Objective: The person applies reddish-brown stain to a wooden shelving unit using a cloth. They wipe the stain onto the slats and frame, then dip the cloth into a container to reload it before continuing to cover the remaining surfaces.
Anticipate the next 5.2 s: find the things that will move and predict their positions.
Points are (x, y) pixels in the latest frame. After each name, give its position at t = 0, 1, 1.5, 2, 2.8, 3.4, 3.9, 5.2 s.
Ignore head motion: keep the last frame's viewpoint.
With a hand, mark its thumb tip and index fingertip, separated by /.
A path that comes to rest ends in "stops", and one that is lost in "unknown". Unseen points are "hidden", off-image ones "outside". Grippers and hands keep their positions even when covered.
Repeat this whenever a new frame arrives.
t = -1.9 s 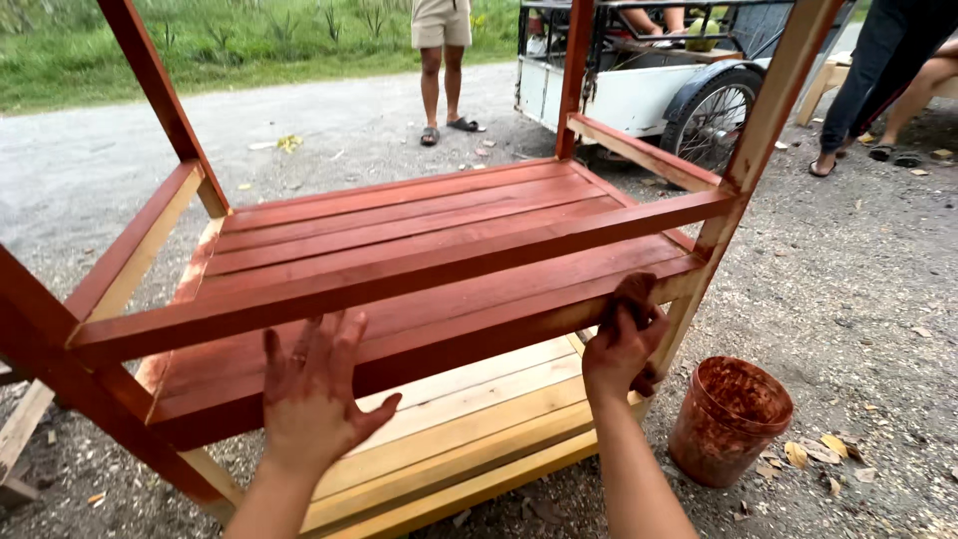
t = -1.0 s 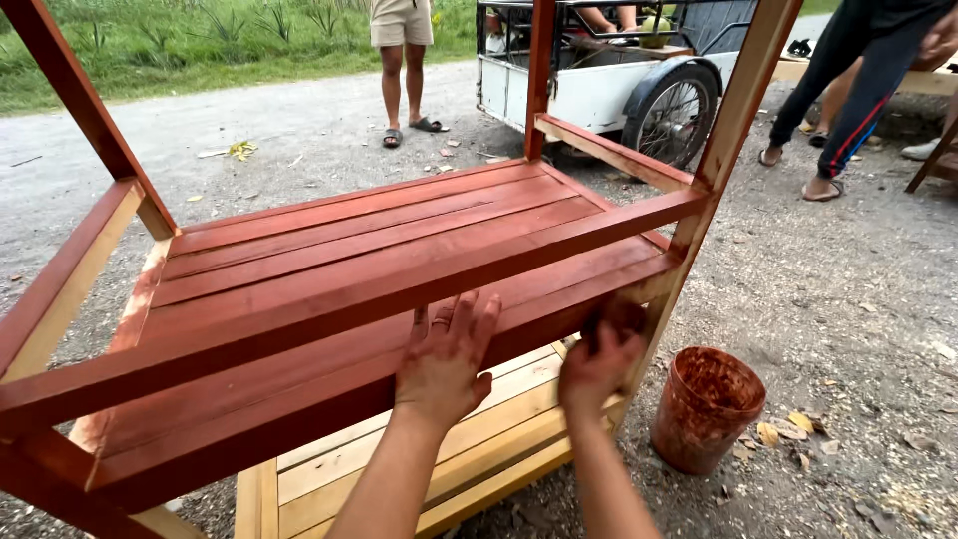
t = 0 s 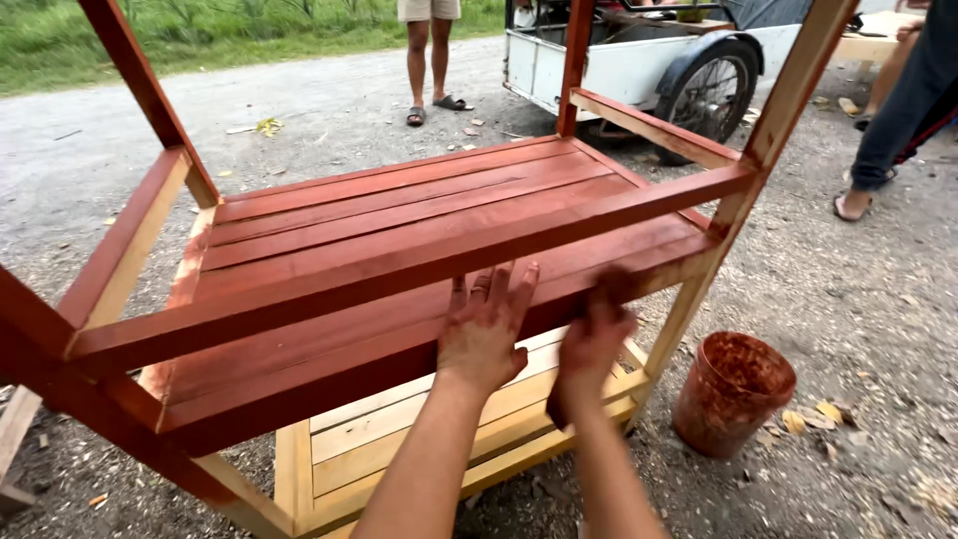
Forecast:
reddish-brown stained cloth: (602, 307) (532, 384) (691, 394) (720, 458) outside outside outside (499, 532)
stain-coated plastic bucket: (730, 394) (730, 394) (730, 394) (741, 392) (580, 501) outside outside outside
left hand: (517, 353)/(529, 270) (496, 350)/(523, 264) (515, 355)/(499, 269) (642, 442)/(640, 419) (537, 517)/(524, 502) outside outside (500, 519)/(499, 507)
right hand: (577, 324)/(591, 282) (574, 339)/(594, 301) (685, 361)/(685, 341) (712, 431)/(708, 405) outside (510, 522)/(505, 498) outside (502, 514)/(490, 500)

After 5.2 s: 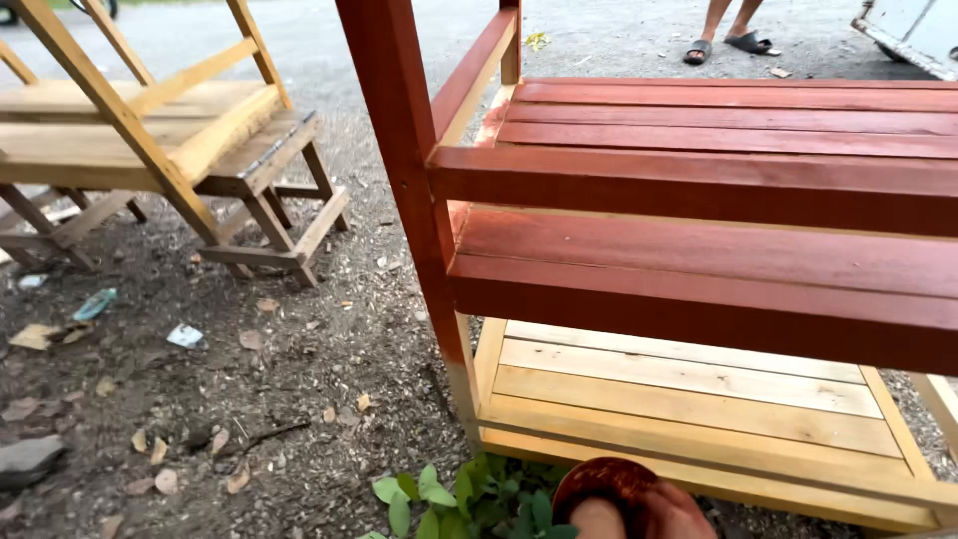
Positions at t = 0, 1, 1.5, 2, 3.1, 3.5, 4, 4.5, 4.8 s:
reddish-brown stained cloth: (635, 520) (648, 512) (630, 518) (618, 516) (629, 510) (617, 494) (623, 507) (624, 512) (624, 498)
left hand: (641, 509)/(644, 497) (610, 485)/(594, 484) (607, 465)/(587, 451) (592, 456)/(594, 466) (620, 485)/(598, 474) (617, 464)/(594, 457) (620, 458)/(640, 471) (628, 448)/(658, 490) (623, 464)/(601, 465)
right hand: (645, 505)/(637, 484) outside/(677, 481) outside/(663, 485) (633, 479)/(629, 476) (650, 466)/(620, 478) (635, 461)/(638, 462) (633, 463)/(659, 480) (645, 460)/(666, 484) (662, 466)/(653, 474)

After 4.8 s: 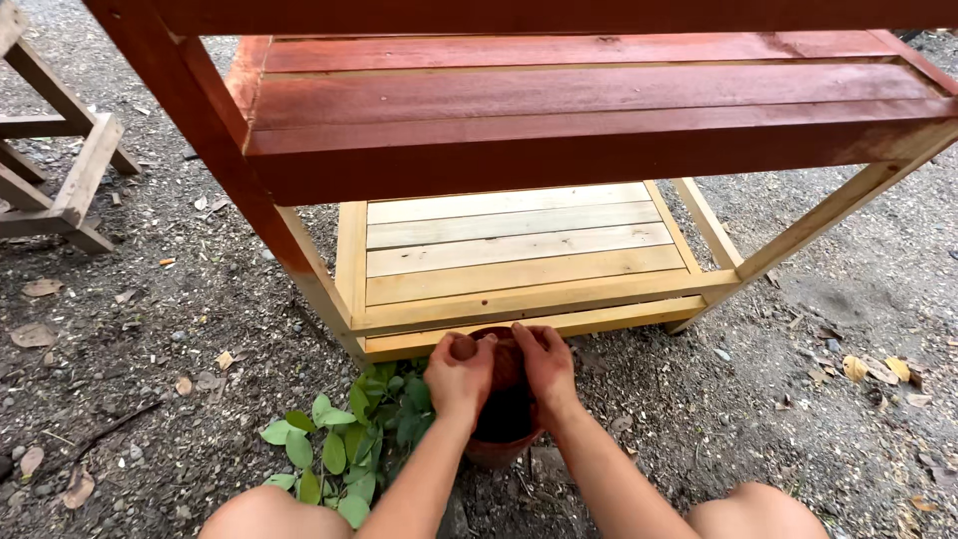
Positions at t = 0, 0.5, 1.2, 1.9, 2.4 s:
reddish-brown stained cloth: (495, 361) (494, 351) (491, 339) (506, 340) (525, 366)
left hand: (490, 334)/(473, 342) (467, 333)/(462, 331) (532, 291)/(539, 316) (533, 313)/(537, 298) (529, 324)/(536, 313)
right hand: (521, 325)/(515, 334) (508, 323)/(512, 318) (496, 408)/(487, 401) (484, 402)/(472, 392) (474, 419)/(454, 406)

